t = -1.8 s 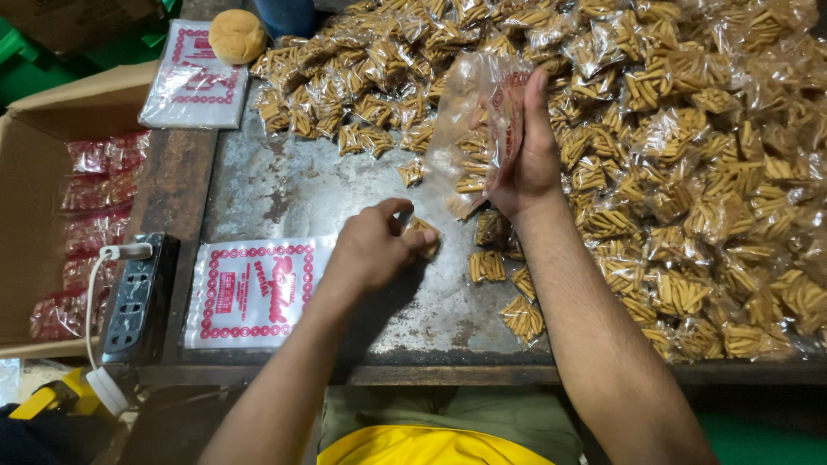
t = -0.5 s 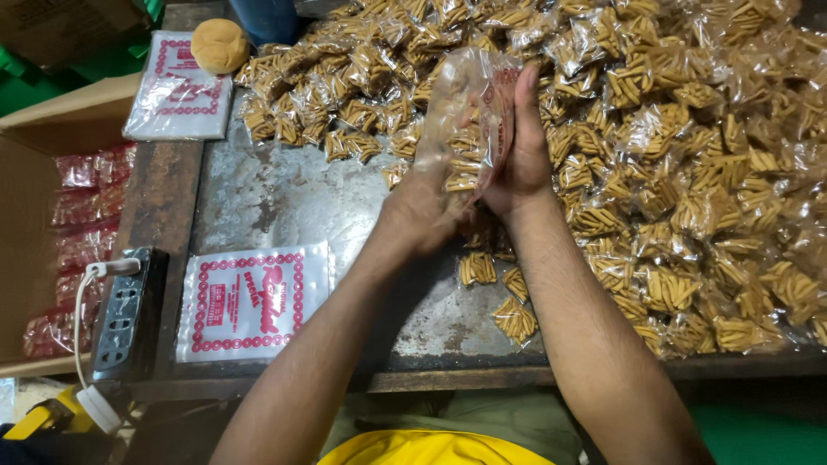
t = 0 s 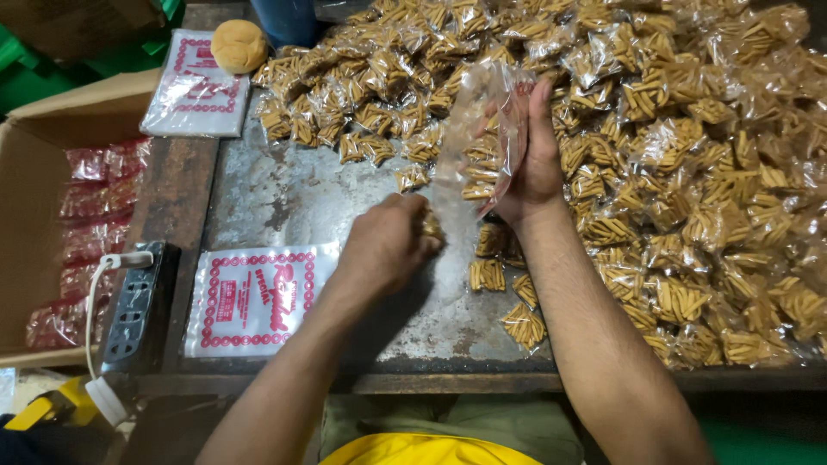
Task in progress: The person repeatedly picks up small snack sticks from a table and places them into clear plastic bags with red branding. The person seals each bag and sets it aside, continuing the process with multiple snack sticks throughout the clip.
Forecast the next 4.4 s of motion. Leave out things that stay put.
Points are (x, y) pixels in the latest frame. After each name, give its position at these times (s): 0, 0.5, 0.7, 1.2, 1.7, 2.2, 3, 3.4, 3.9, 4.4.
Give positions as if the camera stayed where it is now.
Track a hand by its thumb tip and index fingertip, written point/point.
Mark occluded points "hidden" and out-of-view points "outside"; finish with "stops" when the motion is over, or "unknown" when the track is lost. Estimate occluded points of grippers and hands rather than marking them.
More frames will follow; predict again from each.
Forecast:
clear plastic bag with red branding: (483, 139) (476, 147) (476, 146) (460, 152) (452, 158) (448, 169) (442, 173) (438, 189) (444, 194) (439, 198)
bunch of small snack stick packets: (430, 229) (425, 196) (438, 202) (432, 187) (422, 193) (428, 183) hidden hidden hidden hidden
left hand: (441, 247)/(433, 235) (432, 223)/(426, 166) (448, 225)/(438, 172) (432, 211)/(428, 164) (409, 228)/(406, 185) (419, 199)/(409, 173) (420, 207)/(424, 184) (394, 190)/(402, 183) (415, 216)/(416, 216) (406, 202)/(407, 216)
right hand: (550, 91)/(485, 106) (536, 98)/(455, 108) (530, 98)/(453, 109) (521, 102)/(456, 117) (514, 103)/(457, 124) (496, 113)/(448, 147) (466, 192)/(427, 141) (471, 183)/(433, 139) (473, 186)/(431, 138) (459, 200)/(419, 170)

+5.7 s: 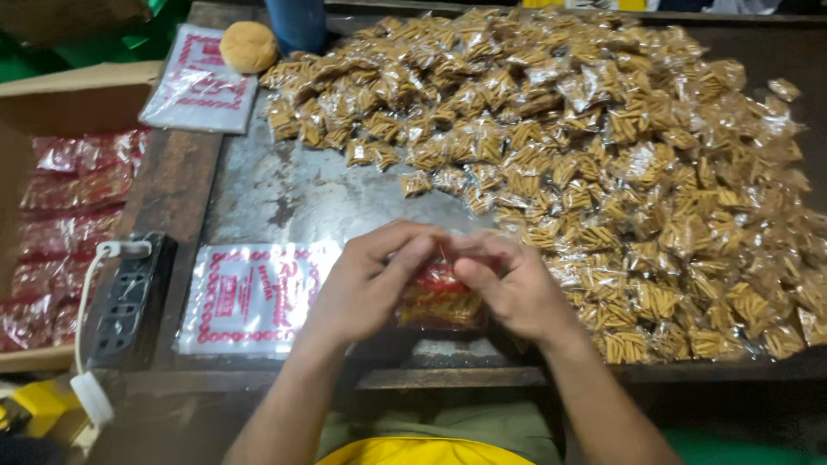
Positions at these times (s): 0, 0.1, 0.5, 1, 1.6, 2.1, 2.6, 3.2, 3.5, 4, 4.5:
clear plastic bag with red branding: (441, 287) (441, 288) (444, 333) (446, 322) (439, 335) (473, 342) (373, 265) (228, 164) (221, 164) stops
clear plastic bag with red branding: (256, 298) (256, 298) (256, 298) (256, 298) (256, 298) (256, 298) (256, 298) (256, 298) (256, 298) (344, 238) (399, 205)
left hand: (432, 245)/(454, 244) (433, 262)/(441, 247) (437, 335)/(437, 329) (417, 293)/(415, 331) (404, 315)/(425, 297) (479, 380)/(460, 315) (365, 285)/(368, 250) (236, 170)/(239, 123) (296, 194)/(293, 172) (360, 285)/(371, 190) (383, 174)/(376, 145)
right hand: (461, 275)/(450, 252) (462, 270)/(449, 264) (452, 326)/(446, 323) (480, 290)/(452, 283) (488, 323)/(468, 306) (475, 381)/(484, 329) (450, 317)/(455, 275) (386, 349)/(386, 334) (330, 351)/(325, 354) (385, 230)/(383, 233) (445, 194)/(442, 189)

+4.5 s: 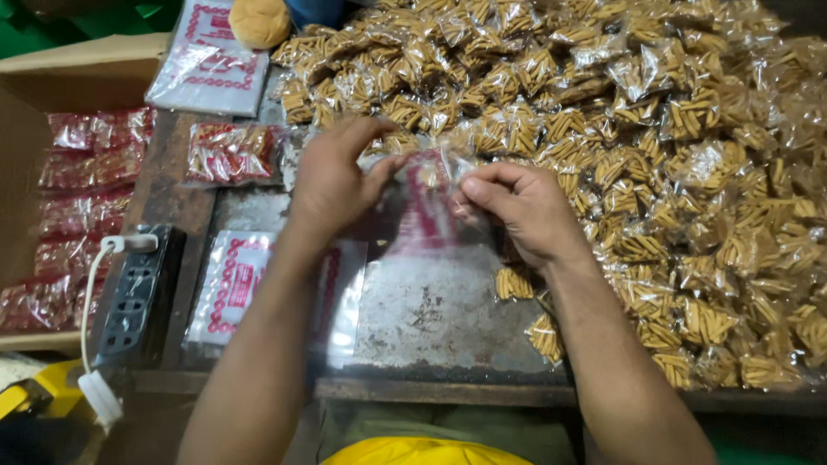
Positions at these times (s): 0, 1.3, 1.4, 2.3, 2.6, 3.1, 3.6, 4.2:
clear plastic bag with red branding: (424, 207) (458, 170) (459, 176) (666, 121) (609, 122) (557, 98) (568, 101) (514, 108)
bunch of small snack stick packets: hidden hidden hidden hidden hidden (410, 149) (400, 148) (386, 252)
left hand: (406, 167)/(399, 135) (433, 198)/(453, 151) (436, 209)/(455, 163) (565, 196)/(600, 164) (503, 167)/(519, 135) (425, 163)/(431, 130) (418, 171)/(418, 148) (380, 283)/(408, 258)
right hand: (473, 191)/(469, 185) (522, 153)/(554, 93) (514, 176)/(498, 135) (692, 130)/(672, 114) (661, 130)/(629, 81) (610, 109)/(581, 78) (608, 111)/(584, 75) (584, 130)/(530, 79)

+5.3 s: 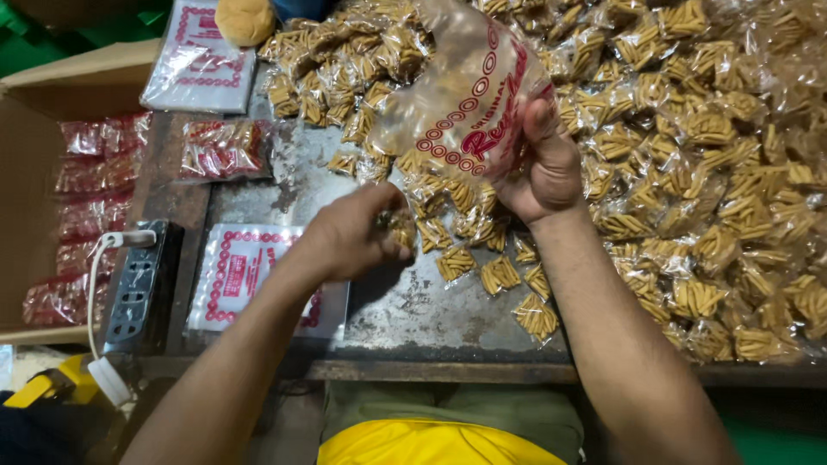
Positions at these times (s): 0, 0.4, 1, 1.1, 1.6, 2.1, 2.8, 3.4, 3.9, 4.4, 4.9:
clear plastic bag with red branding: (468, 101) (472, 114) (458, 119) (475, 108) (453, 108) (457, 94) (459, 113) (452, 103) (462, 106) (468, 103) (425, 85)
bunch of small snack stick packets: (398, 230) (389, 252) (363, 149) (380, 133) (436, 153) (435, 158) (417, 180) (394, 125) (408, 133) (434, 113) (408, 115)
left hand: (409, 256)/(402, 224) (390, 283)/(385, 258) (389, 181)/(380, 136) (400, 159)/(395, 146) (442, 187)/(449, 133) (448, 198)/(450, 132) (432, 212)/(439, 152) (421, 152)/(399, 109) (428, 160)/(417, 119) (426, 161)/(411, 116) (407, 136)/(407, 132)
right hand: (537, 114)/(499, 72) (538, 119)/(488, 78) (494, 118)/(506, 79) (495, 112)/(569, 43) (465, 137)/(456, 153) (436, 204)/(455, 168) (445, 165)/(438, 169) (427, 155)/(424, 153) (424, 160)/(419, 158) (392, 183)/(392, 178) (386, 190)/(383, 184)

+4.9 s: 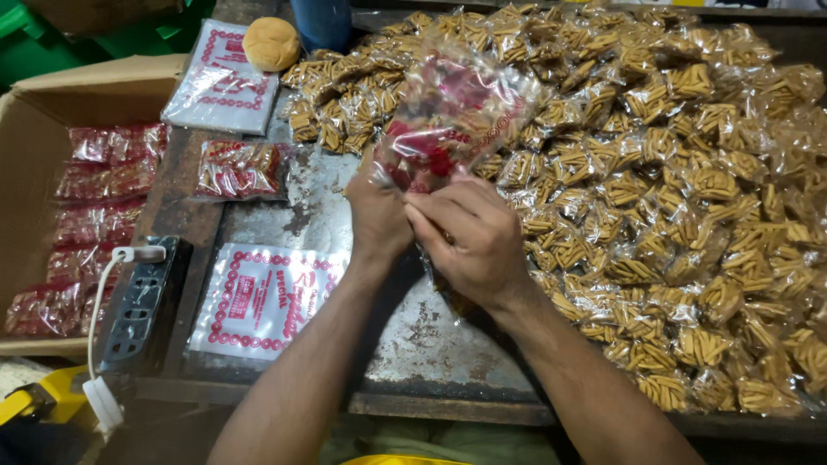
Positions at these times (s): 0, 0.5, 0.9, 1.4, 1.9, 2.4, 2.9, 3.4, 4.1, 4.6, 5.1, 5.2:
clear plastic bag with red branding: (455, 119) (453, 163) (480, 201) (480, 206) (469, 206) (474, 207) (461, 213) (462, 205) (559, 164) (526, 160) (513, 155) (512, 156)
bunch of small snack stick packets: (433, 145) (458, 166) (490, 192) (492, 194) hidden hidden hidden hidden (557, 177) (542, 175) stops
bunch of small snack stick packets: hidden hidden (470, 298) (470, 298) (470, 298) (470, 298) (470, 298) (470, 298) (470, 298) (475, 305) (446, 267) (449, 269)
left hand: (430, 164)/(430, 161) (441, 198)/(431, 176) (479, 226)/(462, 205) (477, 236)/(454, 230) (486, 230)/(466, 222) (478, 241)/(472, 224) (484, 231)/(461, 221) (474, 223)/(460, 217) (486, 264)/(454, 234) (465, 324)/(494, 294) (474, 332)/(462, 321) (458, 342)/(452, 329)
right hand: (411, 216)/(408, 210) (496, 167)/(495, 168) (501, 185)/(491, 186) (512, 205)/(503, 192) (491, 200)/(465, 175) (519, 178)/(492, 160) (494, 177)/(453, 187) (496, 180)/(458, 177) (593, 134)/(549, 150) (591, 133)/(535, 142) (587, 129)/(535, 131) (587, 129)/(530, 131)

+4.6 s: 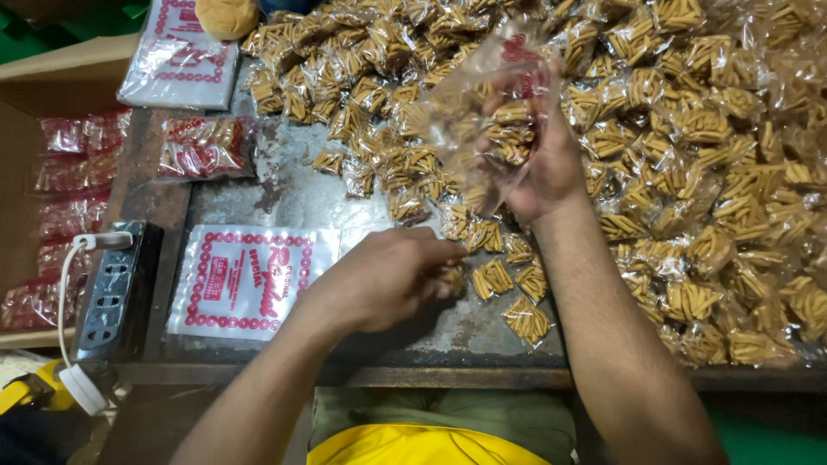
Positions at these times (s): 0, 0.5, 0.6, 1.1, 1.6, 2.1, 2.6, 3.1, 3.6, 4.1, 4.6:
clear plastic bag with red branding: (491, 116) (478, 112) (478, 113) (473, 115) (476, 116) (467, 118) (466, 114) (450, 131) (455, 155) (463, 150) (487, 106)
bunch of small snack stick packets: (509, 132) (508, 125) (507, 127) (503, 130) (501, 128) (491, 127) hidden hidden hidden hidden hidden
bunch of small snack stick packets: (450, 275) (419, 237) (422, 239) (427, 246) (433, 258) (391, 195) (444, 155) (420, 156) (448, 150) (474, 145) (499, 139)
left hand: (438, 295)/(469, 263) (450, 303)/(439, 292) (433, 314)/(429, 301) (440, 272)/(429, 228) (437, 287)/(435, 217) (415, 240)/(397, 208) (466, 182)/(452, 115) (453, 151)/(429, 125) (469, 181)/(477, 139) (483, 158)/(479, 121) (368, 101)/(373, 81)
right hand: (557, 79)/(500, 96) (553, 75)/(503, 83) (553, 75)/(498, 85) (549, 80)/(497, 81) (547, 79)/(493, 85) (543, 79)/(494, 96) (516, 92)/(469, 93) (500, 122)/(448, 96) (467, 183)/(442, 142) (467, 194)/(438, 151) (536, 151)/(495, 53)

